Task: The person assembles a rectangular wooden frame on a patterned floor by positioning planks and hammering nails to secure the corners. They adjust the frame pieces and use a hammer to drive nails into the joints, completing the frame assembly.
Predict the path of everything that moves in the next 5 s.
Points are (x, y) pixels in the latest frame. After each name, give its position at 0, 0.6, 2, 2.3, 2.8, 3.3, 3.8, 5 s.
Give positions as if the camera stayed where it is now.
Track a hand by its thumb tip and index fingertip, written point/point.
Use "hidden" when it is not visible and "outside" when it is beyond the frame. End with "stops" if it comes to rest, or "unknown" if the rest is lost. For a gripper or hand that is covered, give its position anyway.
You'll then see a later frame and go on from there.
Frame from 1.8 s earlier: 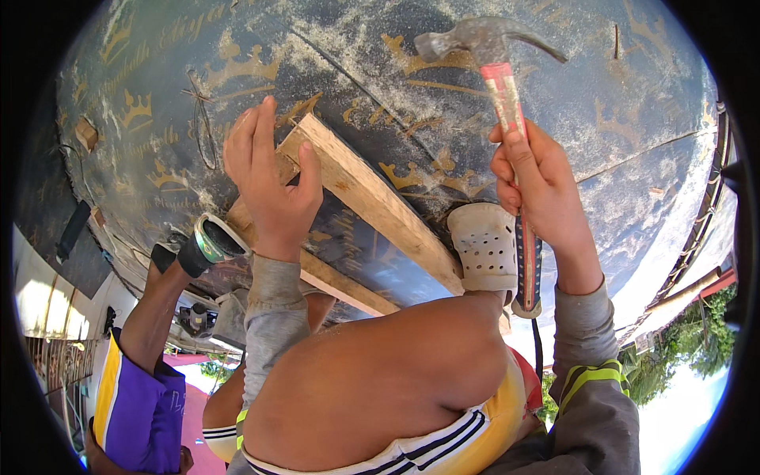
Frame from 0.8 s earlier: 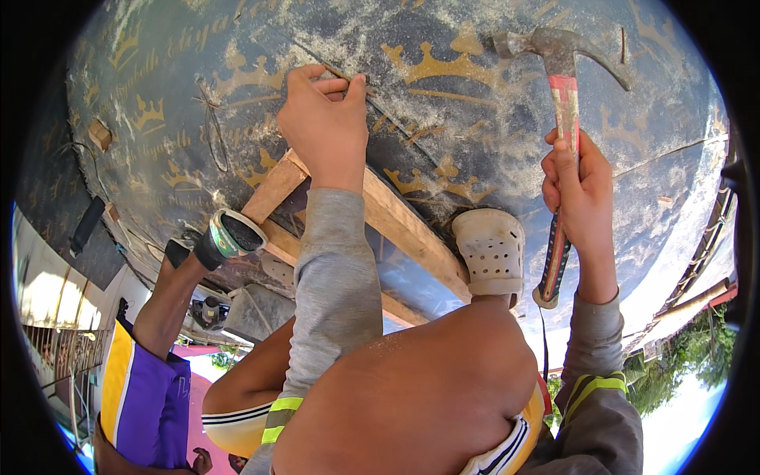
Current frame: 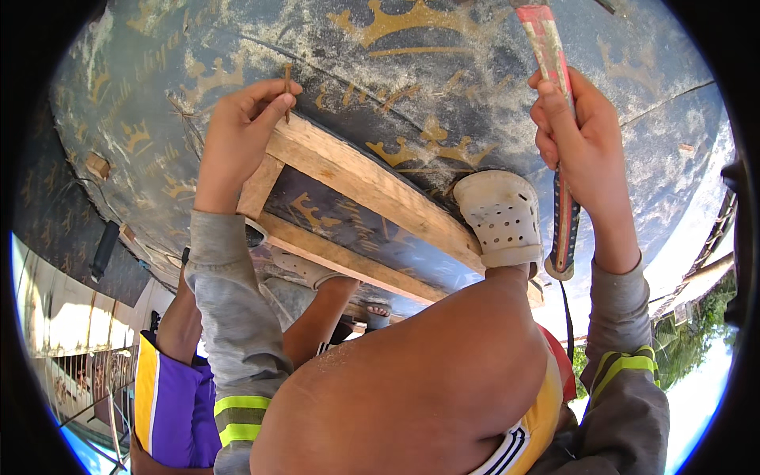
claw hammer with red and black handle: (556, 83) (483, 107) (499, 81) (507, 67) (617, 62) (592, 133) (488, 127) (494, 123)
long metal nail: (287, 95) (310, 95) (319, 86) (316, 87) (301, 101) stops
left hand: (291, 98)/(298, 89) (304, 108)/(305, 95) (329, 90)/(323, 85) (324, 91)/(318, 85) (338, 128)/(273, 109) (331, 118)/(278, 110) (325, 117)/(254, 125) (318, 129)/(287, 128)
right hand: (539, 84)/(536, 104) (491, 127)/(481, 127) (473, 80)/(460, 97) (479, 69)/(467, 92) (595, 74)/(588, 57) (597, 158)/(571, 166) (503, 168)/(501, 169) (488, 168)/(484, 176)

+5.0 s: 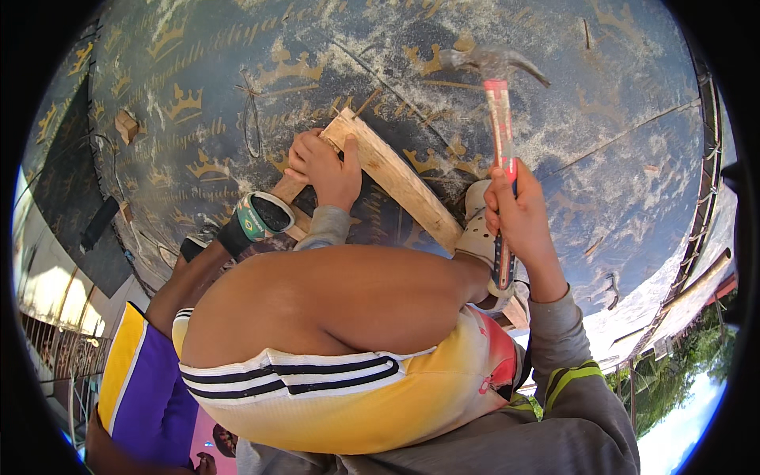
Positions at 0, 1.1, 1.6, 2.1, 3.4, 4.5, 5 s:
claw hammer with red and black handle: (503, 142) (503, 91) (501, 123) (473, 130) (478, 128) (466, 132) (532, 100)
left hand: (363, 137)/(334, 133) (372, 109)/(359, 98) (369, 110)/(372, 101) (367, 111)/(371, 103) (367, 116)/(369, 109) (364, 122)/(358, 105) (386, 143)/(335, 116)
right hand: (498, 172)/(493, 181) (498, 107)/(502, 125) (484, 142)/(485, 156) (476, 154)/(477, 162) (475, 147)/(479, 161) (471, 155)/(475, 164) (526, 111)/(521, 122)

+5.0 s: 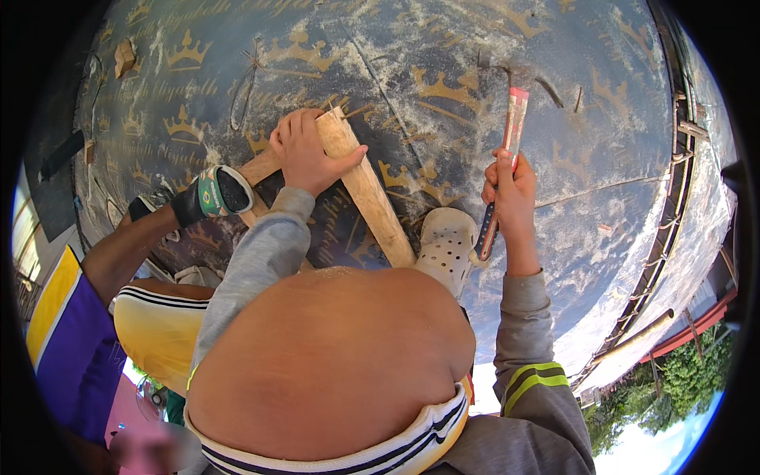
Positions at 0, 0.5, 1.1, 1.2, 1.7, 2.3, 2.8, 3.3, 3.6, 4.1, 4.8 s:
claw hammer with red and black handle: (512, 142) (497, 154) (470, 154) (433, 165) (478, 151) (528, 153) (458, 158) (419, 172) (505, 146) (407, 175) (537, 143)
left hand: (361, 150)/(321, 111) (363, 181)/(320, 112) stops
right hand: (504, 150)/(495, 160) (483, 162)/(477, 181) (474, 159)/(474, 179) (443, 172)/(449, 192) (474, 159)/(475, 180) (504, 153)/(499, 173) (462, 166)/(463, 186) (426, 179)/(432, 199) (468, 157)/(468, 179) (420, 175)/(426, 195) (518, 141)/(508, 157)

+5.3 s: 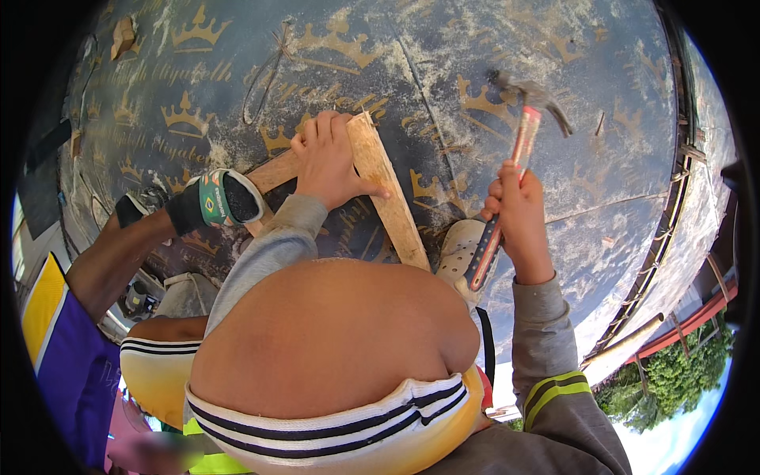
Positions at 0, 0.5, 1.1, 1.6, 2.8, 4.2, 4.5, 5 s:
claw hammer with red and black handle: (518, 164) (437, 187) (550, 173) (567, 163) (586, 60) outside outside (287, 13)
long metal nail: hidden hidden hidden hidden hidden (209, 339) (210, 349) (203, 281)
left hand: (383, 193)/(345, 116) (377, 192)/(339, 116) (376, 195)/(338, 121) (384, 195)/(345, 120) (297, 165)/(285, 149) (222, 351)/(220, 328) (212, 363)/(207, 348) (235, 416)/(234, 404)
right hand: (491, 171)/(487, 187) (446, 188)/(451, 210) (534, 167)/(527, 186) (537, 160)/(526, 174) (591, 76)/(602, 84) outside outside (297, 6)/outside

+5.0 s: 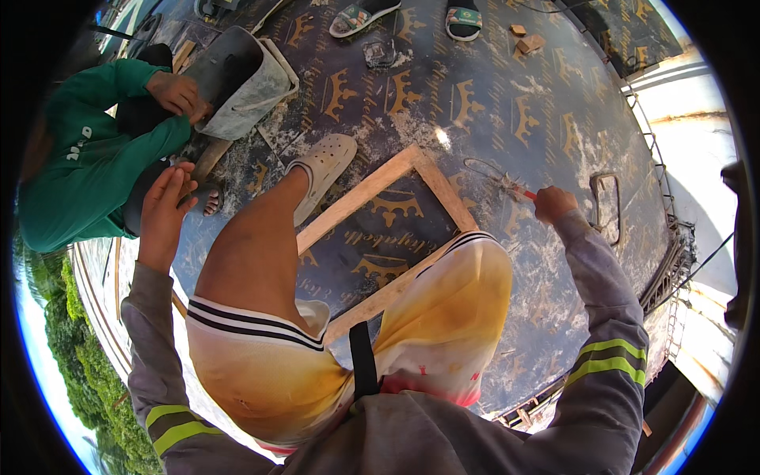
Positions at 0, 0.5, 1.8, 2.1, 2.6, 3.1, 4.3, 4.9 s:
claw hammer with red and black handle: (534, 197) (544, 212) (564, 219) (564, 216) (529, 169) (501, 121) (418, 57) (410, 77)
long metal nail: (322, 111) (382, 111) (404, 152) (405, 147) stops
left hand: (177, 171)/(190, 165) (386, 112)/(390, 115) (407, 150)/(411, 157) (407, 147)/(410, 153) (410, 151)/(414, 157) stops
right hand: (539, 206)/(542, 205) (547, 216)/(556, 225) (568, 223)/(577, 237) (569, 220)/(577, 232) (531, 171)/(540, 188) (503, 132)/(512, 142) (431, 71)/(413, 72) (413, 86)/(414, 83)

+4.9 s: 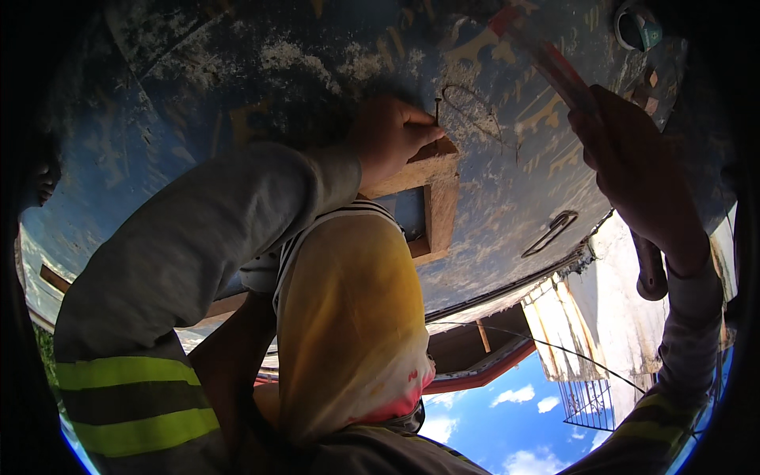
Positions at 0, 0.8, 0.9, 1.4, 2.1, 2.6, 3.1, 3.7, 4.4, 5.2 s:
claw hammer with red and black handle: (582, 101) (556, 127) (577, 97) (574, 83) (560, 97) (572, 119) (576, 123) (579, 125) (579, 93) (581, 21)
left hand: (440, 132)/(434, 129) (440, 138)/(433, 135) (440, 133)/(436, 132) (439, 136)/(435, 134) (417, 145)/(415, 134) (446, 217)/(417, 197) (514, 215)/(472, 213) (469, 192)/(403, 196) (444, 142)/(409, 170) (452, 146)/(420, 169)
right hand: (575, 133)/(576, 117) (577, 156)/(559, 125) (589, 141)/(569, 110) (564, 116)/(562, 97) (561, 128)/(562, 100) (568, 131)/(577, 140) (568, 139)/(576, 139) (572, 138)/(582, 141) (582, 107)/(589, 112) (578, 41)/(587, 59)

